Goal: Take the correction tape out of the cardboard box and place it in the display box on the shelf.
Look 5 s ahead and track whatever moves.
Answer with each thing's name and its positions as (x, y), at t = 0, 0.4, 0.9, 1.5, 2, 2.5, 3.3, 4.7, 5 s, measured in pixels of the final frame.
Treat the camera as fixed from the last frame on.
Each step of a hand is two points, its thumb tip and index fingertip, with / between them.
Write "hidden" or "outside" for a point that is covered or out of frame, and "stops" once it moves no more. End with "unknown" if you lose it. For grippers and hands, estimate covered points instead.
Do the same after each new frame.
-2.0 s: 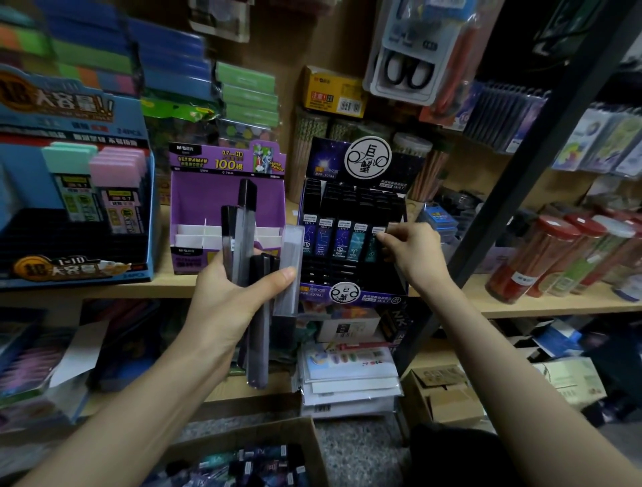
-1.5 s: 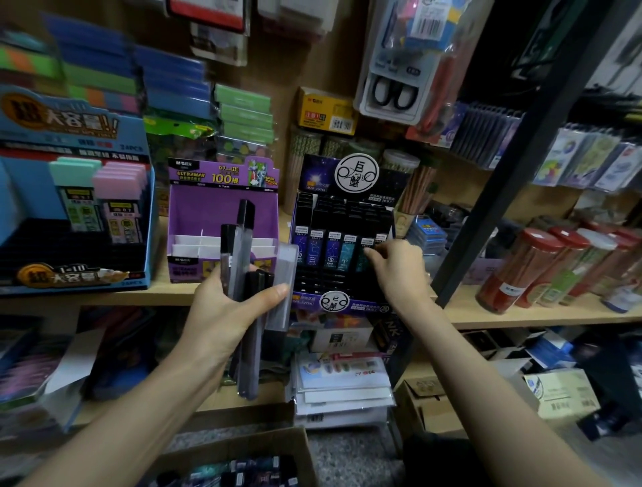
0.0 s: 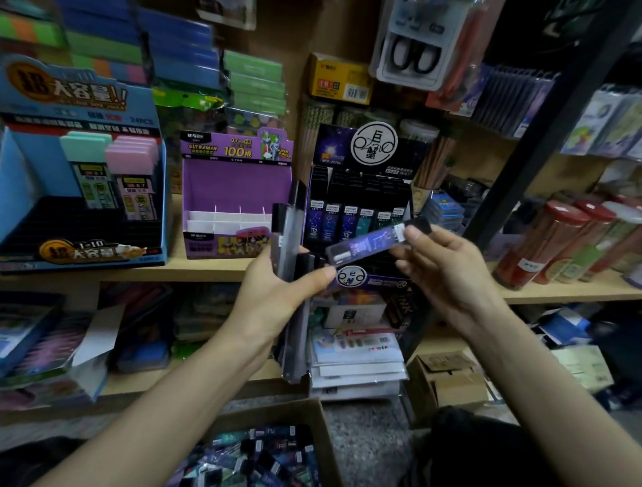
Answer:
indigo lead refill case: (377, 241) (407, 221) (398, 226) (389, 226) stops
purple lead refill case: (300, 301) (291, 295) (286, 289) (253, 281) (231, 281) (319, 208) (322, 231) (345, 240) (335, 230)
navy lead refill case: (295, 343) (287, 339) (281, 336) (263, 319) (233, 306) (219, 290) (243, 305) (250, 297) (252, 295)
teal lead refill case: (292, 231) (276, 228) (271, 224) (223, 213) (187, 194) (176, 192) (204, 200) (215, 201) (216, 200)
purple lead refill case: (278, 243) (263, 240) (258, 237) (210, 227) (176, 214) hidden hidden hidden hidden
left hand: (332, 270)/(311, 257) (316, 259)/(302, 255) (311, 256)/(297, 249) (271, 235)/(258, 226) (237, 214)/(234, 213) (225, 212)/(215, 217) (243, 223)/(245, 224) (250, 223)/(253, 222) (252, 222)/(253, 223)
right hand: (409, 230)/(404, 226) (414, 213)/(410, 197) (404, 213)/(411, 196) (268, 277)/(258, 288) (249, 286)/(228, 291) (323, 210)/(327, 212) (320, 227)/(328, 236) (378, 242)/(378, 233) (365, 218)/(362, 209)

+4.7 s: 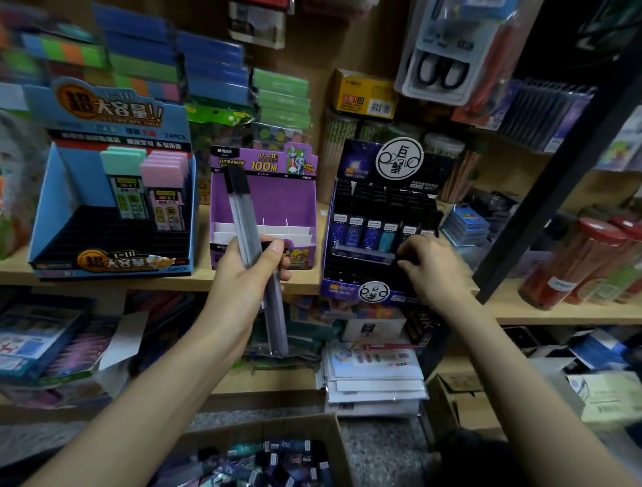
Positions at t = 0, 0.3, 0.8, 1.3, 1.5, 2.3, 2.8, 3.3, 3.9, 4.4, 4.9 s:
purple lead refill case: (369, 255) (361, 246) (344, 233) (339, 238) stops
navy lead refill case: (275, 311) (277, 310) (278, 312) (288, 307) (295, 310) (362, 235) (355, 242) stops
teal lead refill case: (244, 216) (245, 215) (250, 215) (239, 214) (245, 212) (269, 219) (287, 223) (315, 251) (388, 233) (375, 245) (372, 245)
purple lead refill case: hidden hidden hidden hidden (268, 258) (254, 255) (263, 245) (288, 261) (303, 265) (303, 264) (320, 261)
left hand: (277, 237)/(280, 237) (278, 237)/(279, 237) (283, 238)/(284, 239) (278, 233)/(285, 233) (284, 230)/(297, 228) (261, 216)/(284, 250) (295, 240)/(293, 248) (327, 267)/(320, 253) (303, 254)/(315, 265) (305, 255)/(319, 265) (324, 251)/(337, 262)
right hand: (402, 257)/(401, 248) (390, 233)/(387, 224) (347, 211)/(348, 194) (278, 295)/(283, 287) (288, 277)/(277, 281) (368, 222)/(377, 216) (358, 229)/(364, 228) (323, 242)/(321, 258) (398, 217)/(404, 223) (382, 232)/(384, 231) (395, 217)/(391, 235)

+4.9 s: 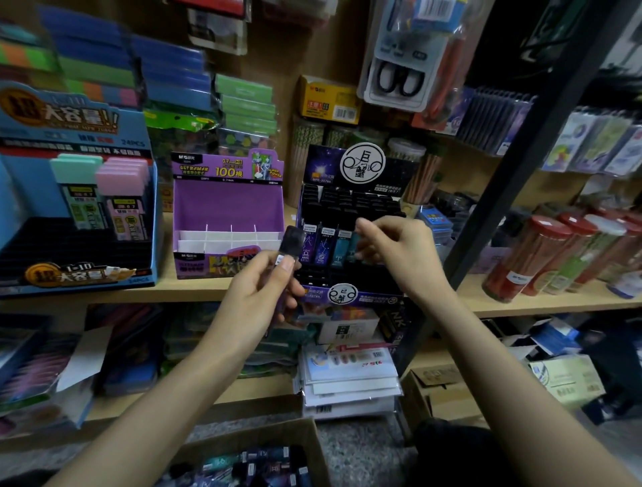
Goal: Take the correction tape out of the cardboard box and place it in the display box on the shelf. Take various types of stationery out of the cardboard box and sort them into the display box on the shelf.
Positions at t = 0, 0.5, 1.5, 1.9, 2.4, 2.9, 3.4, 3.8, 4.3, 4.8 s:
purple lead refill case: (286, 266) (384, 235) (354, 250) stops
left hand: (288, 256)/(302, 267) (335, 255)/(331, 231) (338, 239)/(351, 197) (272, 359)/(281, 337) outside outside outside outside outside (251, 486)/(246, 468)
right hand: (358, 220)/(355, 237) (411, 203)/(409, 196) (361, 224)/(363, 229) (343, 329)/(343, 326) outside outside outside outside outside (242, 460)/(239, 458)

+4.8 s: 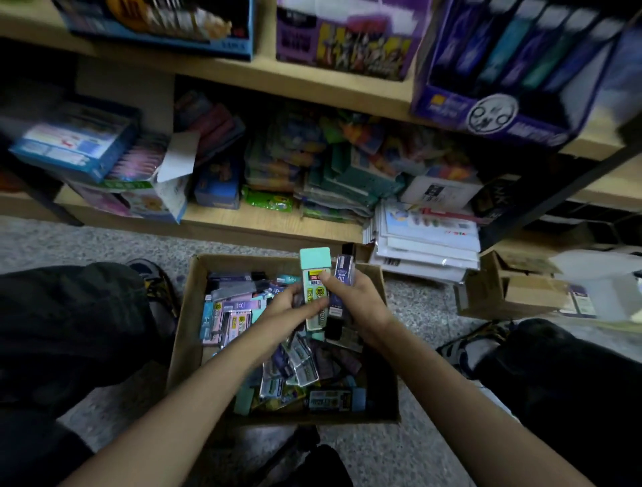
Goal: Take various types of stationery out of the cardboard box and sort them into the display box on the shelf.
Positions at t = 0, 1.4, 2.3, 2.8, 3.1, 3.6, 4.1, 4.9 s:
wide mint green refill case: (316, 287) (412, 39) outside outside outside outside outside (465, 25)
black and red lead refill case: (343, 276) hidden (587, 29) (581, 42) (554, 62) stops
blue lead refill case: (336, 316) (439, 106) (431, 59) (437, 61) (439, 64) (446, 67) (448, 74) outside
left hand: (327, 298)/(322, 284) (454, 99)/(437, 74) (450, 51)/(426, 21) (457, 54)/(427, 28) (460, 57)/(431, 32) (465, 56)/(445, 24) outside (498, 96)/(471, 73)
right hand: (320, 277)/(316, 276) (462, 19)/(417, 71) (606, 4)/outside (598, 17)/outside (573, 26)/(584, 24) (458, 29)/(443, 57) (453, 97)/(430, 50) outside

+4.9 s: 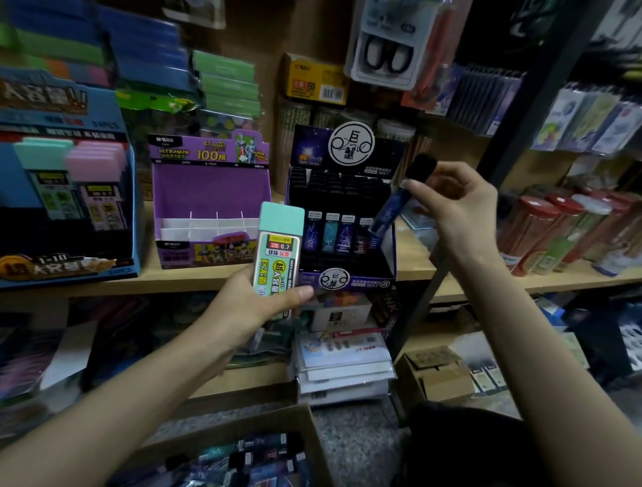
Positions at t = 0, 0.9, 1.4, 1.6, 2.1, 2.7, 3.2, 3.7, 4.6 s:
wide mint green refill case: (277, 256) (272, 263) (238, 258) (201, 263) (3, 134) (30, 178) (40, 183) (47, 186) (47, 186)
blue lead refill case: (398, 199) (381, 235) stops
blue lead refill case: hidden hidden hidden hidden outside outside outside outside (182, 153)
black and red lead refill case: hidden hidden hidden hidden hidden (1, 323) (18, 310) (53, 304) (136, 225)
left hand: (311, 294)/(301, 269) (299, 279)/(293, 271) (269, 278)/(260, 263) (229, 290)/(229, 269) outside outside outside outside (75, 216)/(93, 227)
right hand: (406, 181)/(420, 172) (381, 218)/(388, 216) (310, 229)/(308, 233) (222, 232)/(217, 239) (40, 117)/(42, 104) (38, 158)/(38, 140) (50, 165)/(57, 147) outside (188, 123)/(182, 117)

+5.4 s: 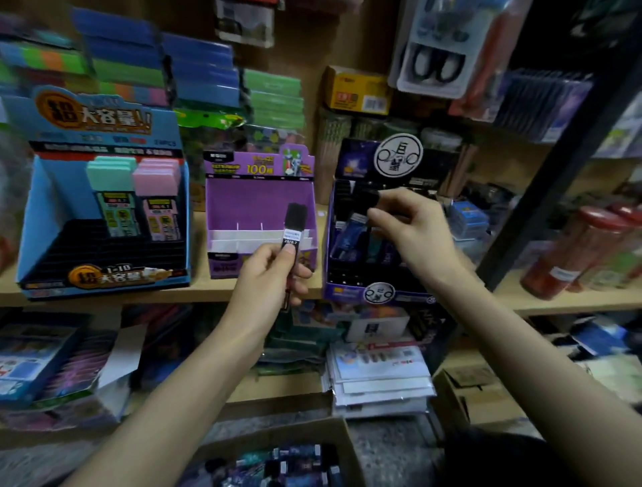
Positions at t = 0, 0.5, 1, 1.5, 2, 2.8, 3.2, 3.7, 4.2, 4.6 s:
blue lead refill case: (353, 229) (340, 246) (340, 246) (341, 245) (341, 245) (341, 245) hidden hidden hidden hidden
black and red lead refill case: (290, 249) (296, 257) (330, 263) (358, 238) (354, 245) (370, 226) hidden hidden hidden hidden
bunch of grey refill cases: hidden hidden hidden hidden hidden outside (192, 486) outside outside (241, 479)
bunch of dark purple refill cases: hidden hidden hidden hidden hidden (297, 467) (289, 464) (293, 477) (304, 476) (283, 462)
left hand: (288, 242)/(302, 253) (298, 251)/(312, 260) (336, 260)/(348, 257) (339, 287)/(324, 251) (316, 304)/(314, 284) outside outside/(189, 467) outside/(201, 479) outside (262, 471)/(260, 474)
right hand: (368, 209)/(366, 200) (349, 218)/(349, 212) (343, 243)/(344, 240) (375, 215)/(374, 207) (366, 230)/(374, 238) outside (302, 477)/(302, 438) outside/(309, 460) outside/(308, 473) outside/(279, 481)

